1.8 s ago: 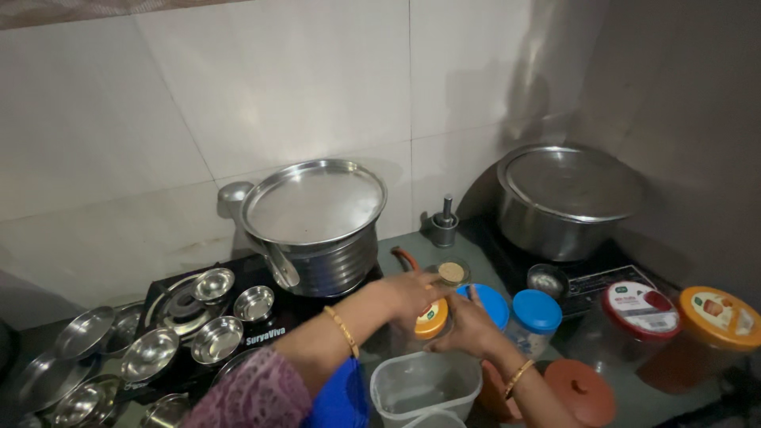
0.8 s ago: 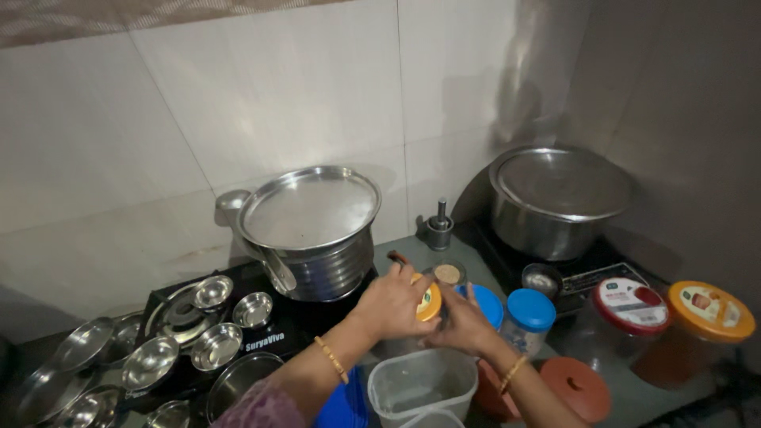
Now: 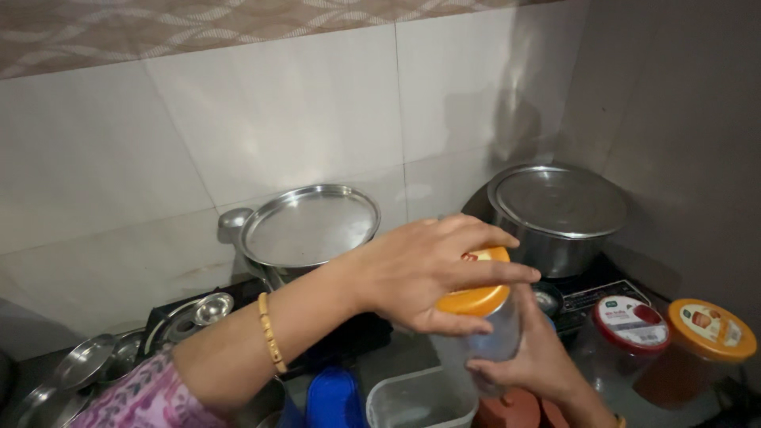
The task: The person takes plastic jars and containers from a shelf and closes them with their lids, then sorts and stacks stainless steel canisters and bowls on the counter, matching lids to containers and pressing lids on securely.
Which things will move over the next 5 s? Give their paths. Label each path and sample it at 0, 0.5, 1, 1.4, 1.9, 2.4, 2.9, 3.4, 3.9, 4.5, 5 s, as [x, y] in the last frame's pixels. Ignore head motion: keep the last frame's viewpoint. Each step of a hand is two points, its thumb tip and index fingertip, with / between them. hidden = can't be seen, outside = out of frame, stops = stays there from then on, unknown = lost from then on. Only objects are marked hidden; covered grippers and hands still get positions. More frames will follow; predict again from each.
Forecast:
clear plastic jar: [483, 338] [478, 311] [493, 334] [492, 312] [501, 307] [561, 301] [572, 306] [433, 294] [392, 324] [388, 333] [384, 323]
orange jar lid with label: [471, 281] [476, 255] [494, 284] [479, 263] [490, 256] [432, 290] [430, 323] [423, 320] [415, 317] stops
left hand: [487, 330]/[531, 271] [521, 265]/[475, 225] [483, 327]/[534, 255] [516, 277]/[484, 203] [500, 300]/[509, 206] [433, 261]/[441, 271] [428, 299]/[428, 318] [393, 275]/[405, 287] [359, 284]/[364, 292] [365, 303]/[368, 308] [382, 309]/[361, 296]
right hand: [471, 363]/[502, 263] [460, 342]/[516, 264] [481, 360]/[519, 261] [475, 344]/[530, 256] [482, 341]/[546, 254] [532, 340]/[611, 276] [539, 346]/[620, 281] [424, 337]/[463, 259] [395, 360]/[403, 292] [397, 367]/[400, 312] [427, 341]/[433, 285]

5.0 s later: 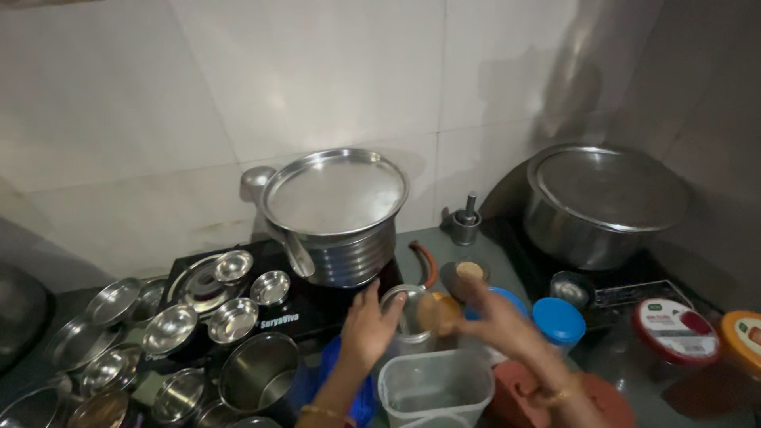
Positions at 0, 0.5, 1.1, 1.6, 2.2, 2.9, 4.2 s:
left hand: [405, 294]/[382, 279] [493, 355]/[511, 290] [512, 316]/[499, 292] [491, 305]/[480, 299] [506, 310]/[481, 296] [514, 304]/[497, 296] [496, 293]/[473, 297]
right hand: [451, 331]/[459, 273] [497, 356]/[530, 288] [494, 356]/[536, 289] stops

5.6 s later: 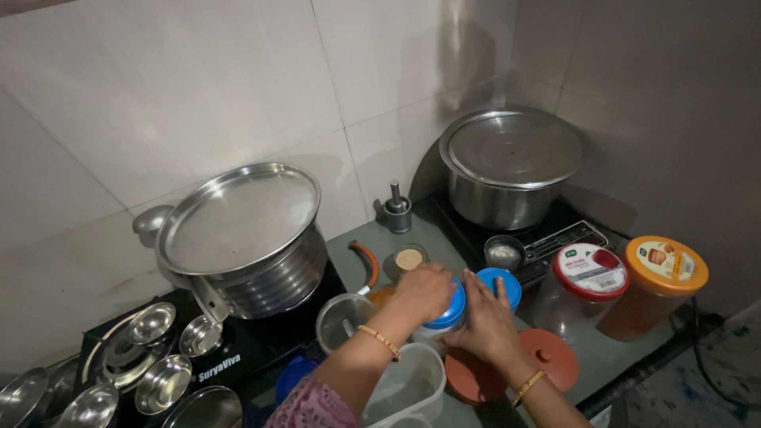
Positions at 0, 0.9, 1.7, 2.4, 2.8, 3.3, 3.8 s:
left hand: [454, 287]/[445, 284] [446, 333]/[461, 279] [428, 337]/[456, 283] [432, 335]/[448, 283] [459, 328]/[439, 283] [437, 333]/[452, 281] [428, 332]/[452, 276]

